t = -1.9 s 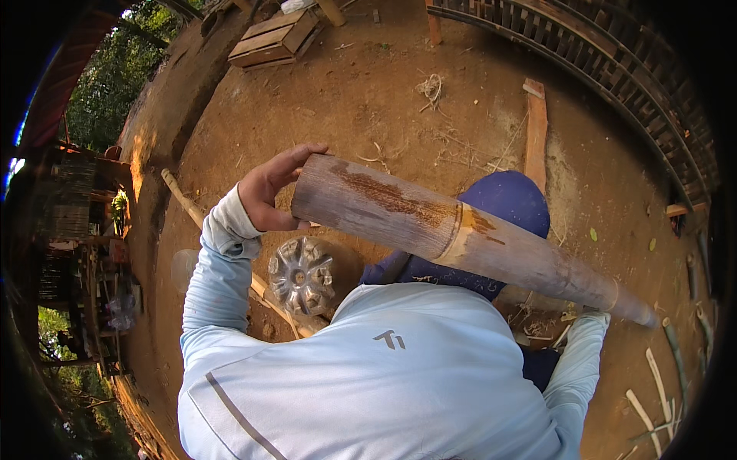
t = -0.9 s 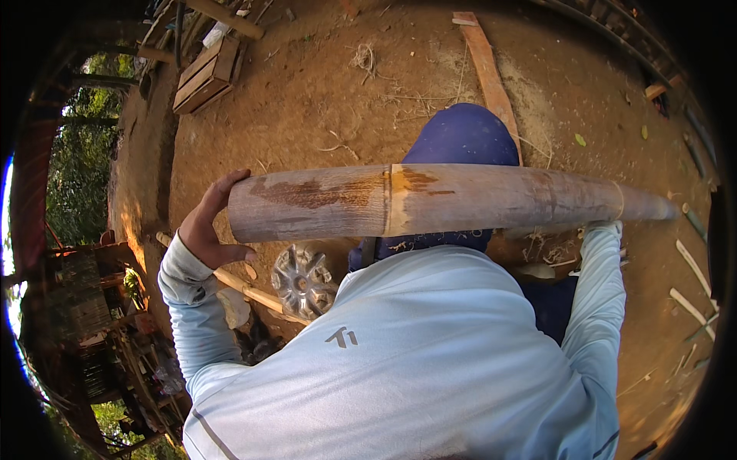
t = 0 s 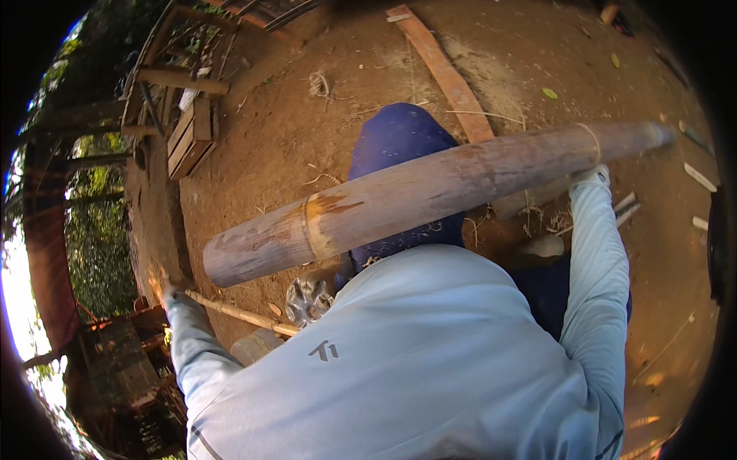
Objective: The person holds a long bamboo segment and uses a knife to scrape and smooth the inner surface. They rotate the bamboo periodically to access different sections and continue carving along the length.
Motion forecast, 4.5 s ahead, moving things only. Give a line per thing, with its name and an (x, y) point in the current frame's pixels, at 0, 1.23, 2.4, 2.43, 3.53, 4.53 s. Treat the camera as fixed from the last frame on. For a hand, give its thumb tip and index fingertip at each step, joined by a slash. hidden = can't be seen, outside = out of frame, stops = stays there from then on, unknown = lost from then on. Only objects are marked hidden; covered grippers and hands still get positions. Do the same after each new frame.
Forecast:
long hollowed bamboo segment: (472, 175) (469, 94) (480, 92) (479, 93) (506, 103) (517, 109)
small carving knife: hidden hidden (563, 135) (559, 137) (582, 125) (569, 122)
left hand: (150, 278)/(163, 271) (355, 228)/(334, 184) (458, 187)/(484, 150) (438, 182)/(464, 140) (399, 98)/(408, 85) (392, 130)/(425, 104)
right hand: (586, 127)/(581, 127) (589, 104)/(587, 107) (578, 101)/(571, 111) (577, 102)/(569, 113) (578, 111)/(564, 116) (545, 109)/(561, 108)

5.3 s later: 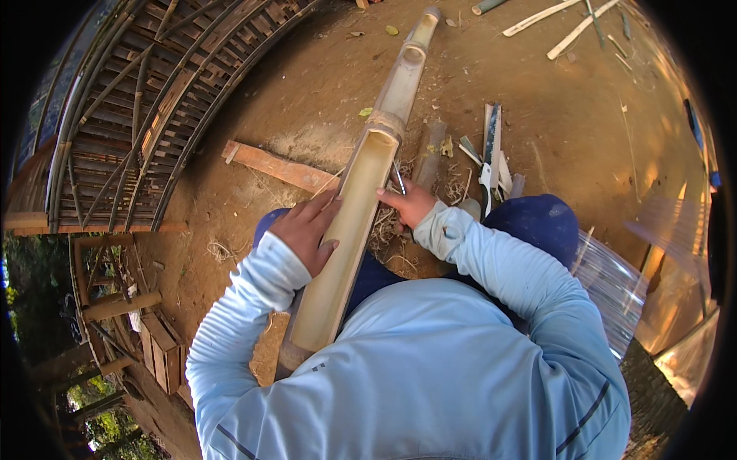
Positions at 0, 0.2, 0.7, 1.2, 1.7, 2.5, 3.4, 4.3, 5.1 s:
long hollowed bamboo segment: (364, 184) (363, 179) (366, 182) (368, 191) (370, 198) (371, 196) (372, 189) stops
small carving knife: (400, 179) (418, 197) (411, 204) (421, 206) (414, 211) (414, 213) stops
left hand: (337, 243)/(339, 199) (351, 223)/(363, 194) (373, 169)/(363, 135) (363, 170)/(367, 152) (364, 163)/(362, 153) (334, 125)/(335, 144) (367, 164)/(360, 177) (361, 165)/(360, 175) (360, 165)/(357, 176)
right hand: (378, 190)/(387, 183) (395, 208)/(402, 193) (391, 220)/(400, 202) (404, 226)/(413, 207) (401, 229)/(408, 212) (401, 233)/(408, 214) (399, 233)/(406, 215) stops

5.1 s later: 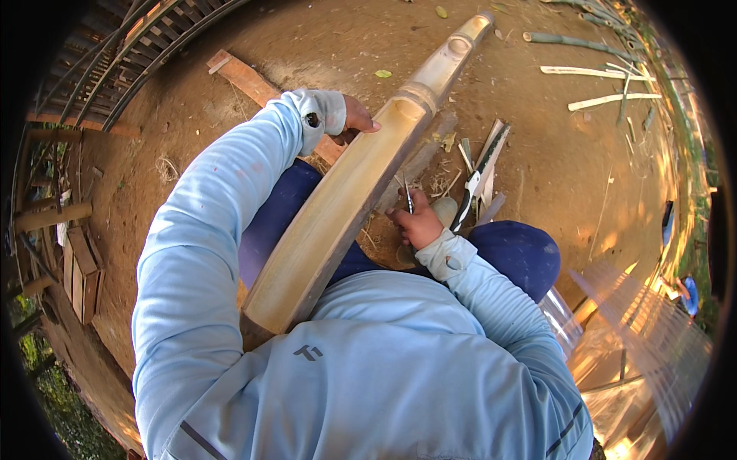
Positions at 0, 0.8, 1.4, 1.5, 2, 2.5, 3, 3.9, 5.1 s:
long hollowed bamboo segment: (370, 156) (375, 127) (378, 128) stops
small carving knife: (408, 199) (391, 192) (398, 193) stops
left hand: (382, 128)/(368, 137) (366, 124)/(359, 132) (370, 137)/(358, 130) (370, 137)/(359, 128) (371, 138)/(359, 129) (370, 137)/(358, 126) (369, 137)/(358, 125) (370, 137)/(358, 124) (375, 139)/(362, 124)

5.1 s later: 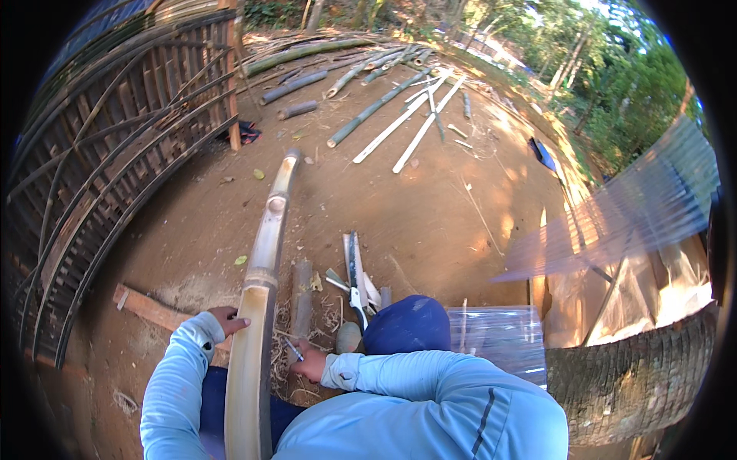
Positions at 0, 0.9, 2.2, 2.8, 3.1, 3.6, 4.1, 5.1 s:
long hollowed bamboo segment: (253, 313) (268, 350) (262, 338) (260, 333) (256, 332) (257, 333) (257, 336) (261, 339)
small carving knife: (295, 351) (309, 356) (280, 314) (297, 336) (285, 344) (279, 363) stops
left hand: (248, 322)/(237, 314) (254, 332)/(255, 313) (252, 320)/(246, 297) (258, 297)/(245, 293) (249, 288)/(263, 299) (253, 287)/(265, 297) (254, 289)/(262, 297) (256, 295)/(253, 295)
right hand: (290, 364)/(292, 340) (297, 344)/(295, 343) (266, 334)/(268, 326) (298, 353)/(293, 334) (295, 355)/(289, 344) (289, 368)/(293, 364) (287, 369)/(293, 366) (288, 372)/(300, 371)

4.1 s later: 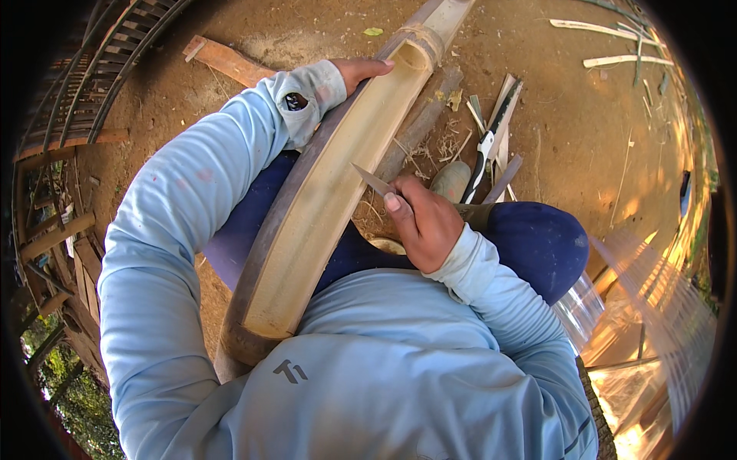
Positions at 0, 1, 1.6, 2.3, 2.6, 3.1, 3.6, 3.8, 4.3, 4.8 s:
small carving knife: (379, 185) (377, 185) (385, 173) (370, 181) (371, 178) (374, 194) (375, 158) (392, 155) (389, 154) (396, 109)
left hand: (394, 65)/(396, 80) (390, 75)/(382, 73) (391, 72)/(380, 74) (399, 76)/(379, 73) (399, 74)/(379, 75) (394, 75)/(381, 74) (393, 67)/(381, 74) (392, 72)/(378, 76) (385, 72)/(376, 78) (380, 69)/(375, 84)
right hand: (392, 200)/(397, 194) (386, 201)/(400, 204) (392, 180)/(405, 184) (378, 198)/(392, 204) (377, 196)/(392, 204) (381, 201)/(396, 205) (382, 181)/(399, 185) (391, 173)/(406, 178) (400, 152)/(409, 166) (408, 130)/(412, 145)

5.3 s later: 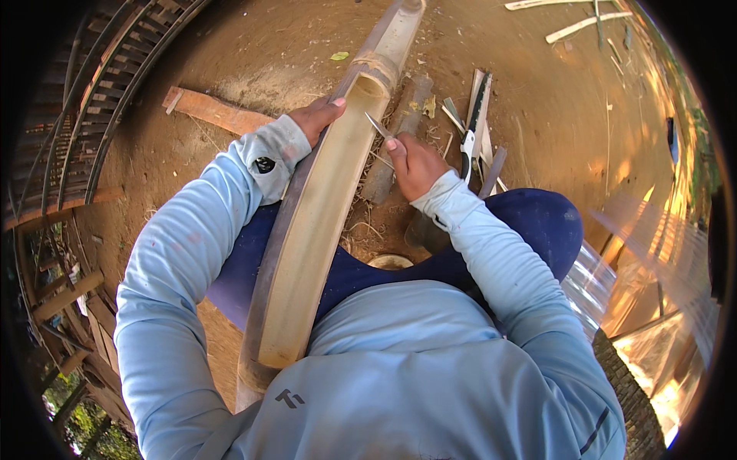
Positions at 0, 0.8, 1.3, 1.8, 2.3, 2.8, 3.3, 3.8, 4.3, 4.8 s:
small carving knife: (382, 131) (386, 107) (387, 133) (363, 216) (350, 219) (353, 219) (347, 194) (363, 209) (358, 180) (369, 163)
left hand: (337, 102)/(346, 110) (339, 99)/(355, 106) (334, 97)/(345, 112) (344, 101)/(361, 124) stops
right hand: (390, 149)/(399, 158) (394, 121)/(401, 132) (385, 152)/(391, 146) (384, 228)/(388, 233) (369, 230)/(380, 231) (367, 230)/(383, 228) (366, 216)/(381, 212) (376, 220)/(389, 217) (374, 200)/(387, 198) (380, 182)/(392, 185)

